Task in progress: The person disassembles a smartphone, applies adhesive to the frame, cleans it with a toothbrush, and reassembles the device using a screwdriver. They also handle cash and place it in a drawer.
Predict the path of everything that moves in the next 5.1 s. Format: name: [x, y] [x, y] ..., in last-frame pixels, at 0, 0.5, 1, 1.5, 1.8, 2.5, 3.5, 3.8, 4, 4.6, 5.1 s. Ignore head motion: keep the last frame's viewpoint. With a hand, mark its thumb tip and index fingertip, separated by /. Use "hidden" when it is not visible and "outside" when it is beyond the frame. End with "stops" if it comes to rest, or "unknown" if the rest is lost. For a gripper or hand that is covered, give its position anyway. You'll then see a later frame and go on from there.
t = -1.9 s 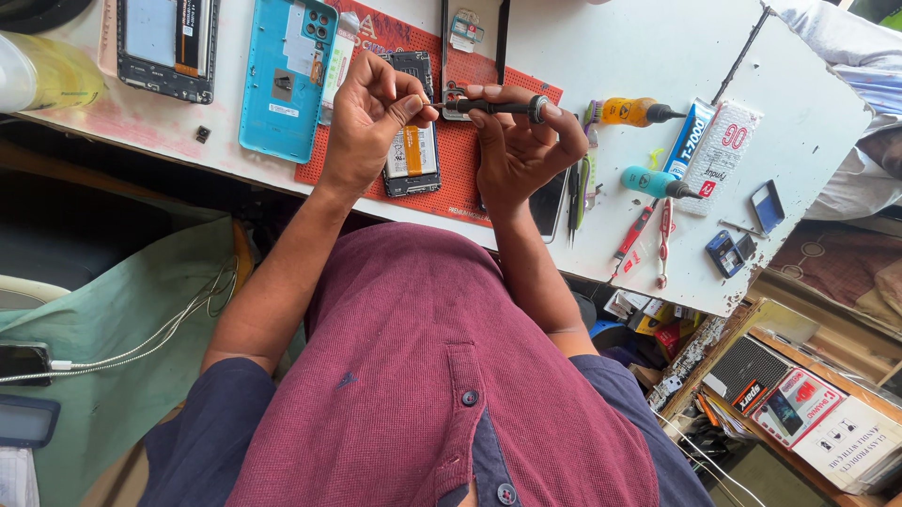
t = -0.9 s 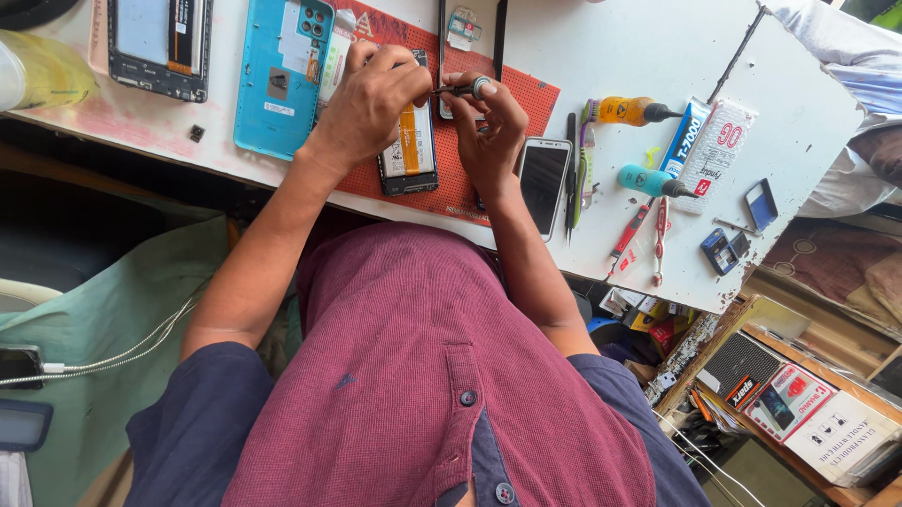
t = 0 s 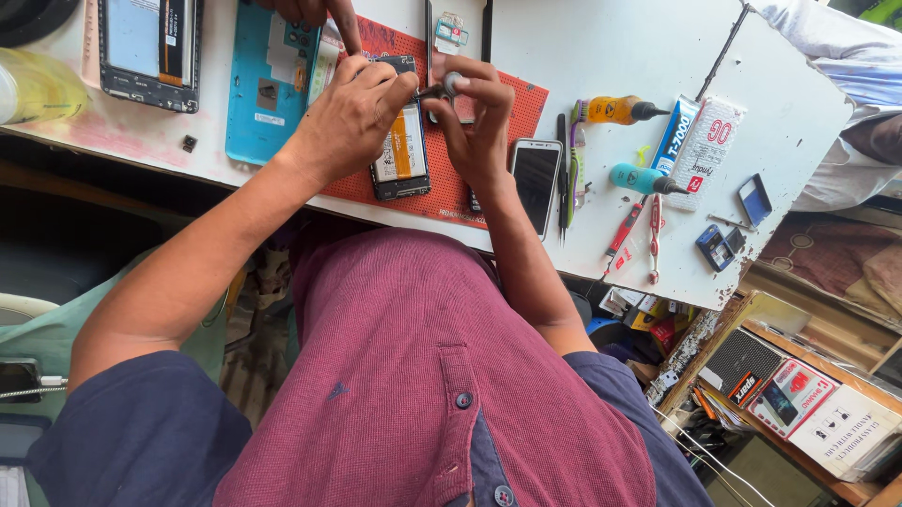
black precision screwdriver with silver cap: [437, 90] [443, 96] [445, 98] [439, 98] [440, 96] [425, 86] [519, 133] stops
left hand: [390, 102]/[412, 80] [385, 104]/[409, 89] [389, 102]/[399, 84] [387, 100]/[412, 84] [388, 98]/[408, 88] [379, 77]/[403, 80] [216, 136]/[207, 126] [236, 114]/[229, 110] [253, 112]/[245, 111] [249, 103]/[248, 112] [255, 115]/[248, 120]
right hand: [432, 102]/[464, 85] [437, 106]/[464, 99] [439, 106]/[469, 102] [434, 108]/[460, 101] [427, 107]/[456, 95] [419, 100]/[445, 78] [507, 135]/[563, 119] [506, 135]/[562, 120] [506, 137]/[562, 122] stops

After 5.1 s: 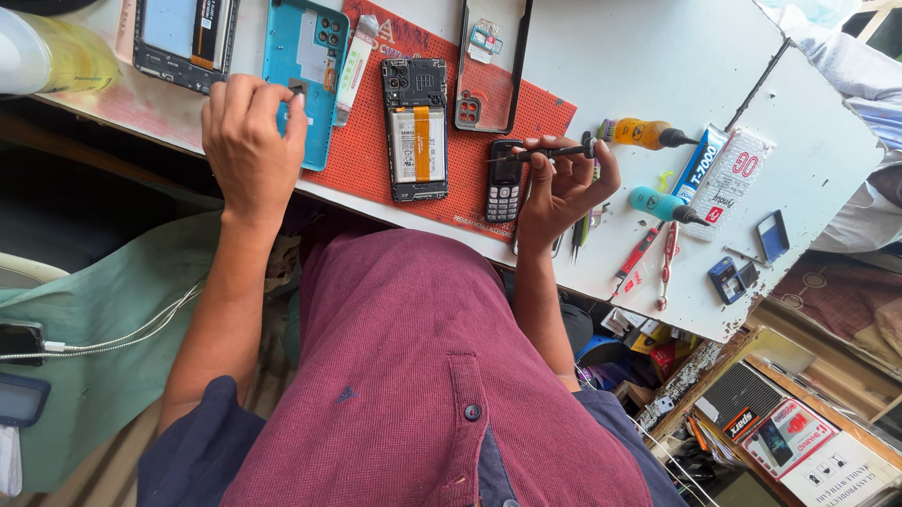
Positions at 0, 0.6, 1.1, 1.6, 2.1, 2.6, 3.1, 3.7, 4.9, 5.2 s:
black precision screwdriver with silver cap: [551, 152] [551, 151] [548, 150] [548, 154] [541, 163] [516, 156] [368, 100] [286, 17] [405, 70] [416, 75]
left hand: [292, 104]/[285, 109] [294, 97]/[284, 101] [282, 112]/[275, 113] [311, 113]/[297, 111] [406, 162]/[406, 155] [439, 156]/[442, 154] [332, 145]/[326, 145] [300, 156]/[290, 156] [306, 152]/[296, 154] [307, 152]/[298, 154]
right hand: [538, 155]/[598, 142] [536, 155]/[596, 143] [533, 152]/[593, 140] [533, 156]/[592, 144] [526, 165]/[592, 152] [499, 158]/[576, 150] [358, 103]/[356, 71] [289, 25]/[291, 12] [398, 78]/[399, 64] [402, 83]/[404, 66]

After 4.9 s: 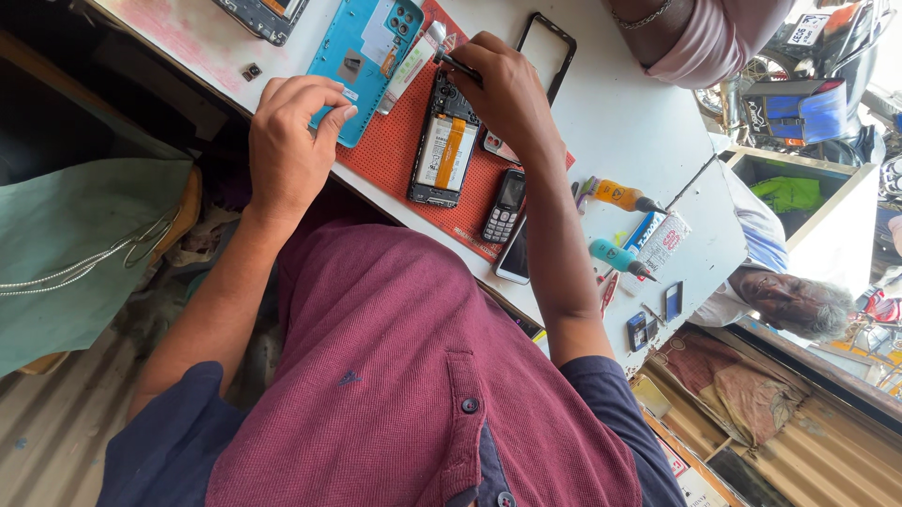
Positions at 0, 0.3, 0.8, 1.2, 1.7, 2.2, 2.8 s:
black precision screwdriver with silver cap: [459, 66] [468, 74] [466, 77] stops
right hand: [451, 71]/[456, 59] [453, 77]/[460, 63] [450, 83]/[459, 68] [455, 86]/[458, 72] stops

